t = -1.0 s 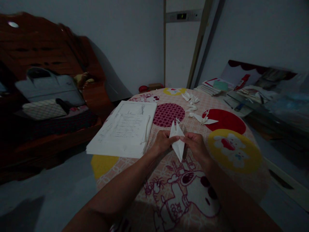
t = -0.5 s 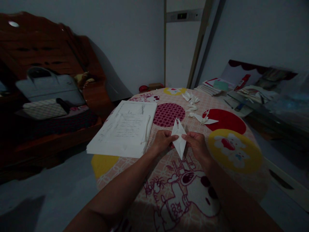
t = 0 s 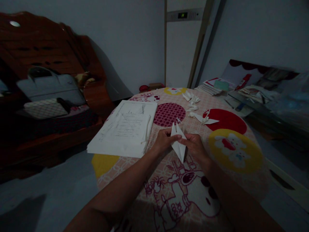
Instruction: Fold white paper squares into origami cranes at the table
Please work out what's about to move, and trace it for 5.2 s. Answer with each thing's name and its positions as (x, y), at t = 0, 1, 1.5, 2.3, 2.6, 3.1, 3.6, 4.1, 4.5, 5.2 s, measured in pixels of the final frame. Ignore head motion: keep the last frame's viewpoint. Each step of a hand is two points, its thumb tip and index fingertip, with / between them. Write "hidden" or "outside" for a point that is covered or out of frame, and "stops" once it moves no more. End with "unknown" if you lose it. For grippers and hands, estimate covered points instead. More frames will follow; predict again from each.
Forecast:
white folded origami paper: (179, 142) (174, 147) (178, 141) (166, 130) (176, 137) (170, 132) (159, 124) (177, 132) (181, 132) (173, 137)
left hand: (183, 137)/(180, 136) (167, 123)/(163, 128) (180, 137)/(178, 138) (166, 124)/(164, 126) (176, 132)/(175, 134) (170, 127)/(167, 131) (159, 121)/(157, 124) (178, 131)/(174, 136) (173, 127)/(172, 133) (172, 127)/(170, 130)
right hand: (178, 139)/(178, 141) (174, 146)/(172, 147) (177, 140)/(177, 141) (177, 141)/(176, 148) (173, 142)/(173, 142) (175, 145)/(176, 148) (182, 144)/(181, 148) (178, 138)/(176, 139) (180, 138)/(180, 139) (174, 142)/(174, 144)

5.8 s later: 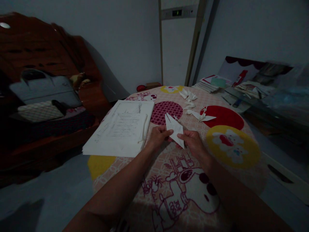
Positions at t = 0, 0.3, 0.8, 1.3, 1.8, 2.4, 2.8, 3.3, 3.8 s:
white folded origami paper: (175, 130) (175, 137) (172, 142) stops
left hand: (175, 131)/(172, 133) (175, 135)/(169, 138) (174, 138)/(172, 135) (172, 137)/(176, 134) (171, 148)/(171, 144) (173, 148)/(174, 144) (171, 145)/(172, 147) (169, 143)/(168, 145) (169, 144)/(167, 146)
right hand: (177, 135)/(177, 138) (179, 134)/(180, 139) (178, 147)/(183, 151) (177, 150)/(175, 147) (177, 147)/(175, 148) (178, 147)/(176, 148) (178, 145)/(177, 149) (178, 142)/(178, 146) (178, 142)/(179, 146)

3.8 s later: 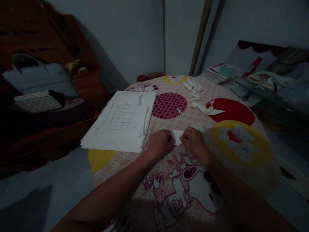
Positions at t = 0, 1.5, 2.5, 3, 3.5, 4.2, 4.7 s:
white folded origami paper: (177, 137) (177, 137) (175, 137) (175, 137) (177, 137) (176, 125) (175, 128)
left hand: (172, 139)/(170, 141) (175, 143)/(179, 144) (171, 140)/(173, 136) (165, 143)/(173, 127) (174, 141)/(175, 132) (177, 132)/(176, 131) (180, 135)/(178, 135)
right hand: (181, 137)/(182, 141) (182, 138)/(178, 138) (179, 139)/(177, 138) (185, 138)/(180, 137) (187, 139)/(184, 137) (178, 130)/(177, 134) (179, 132)/(179, 134)

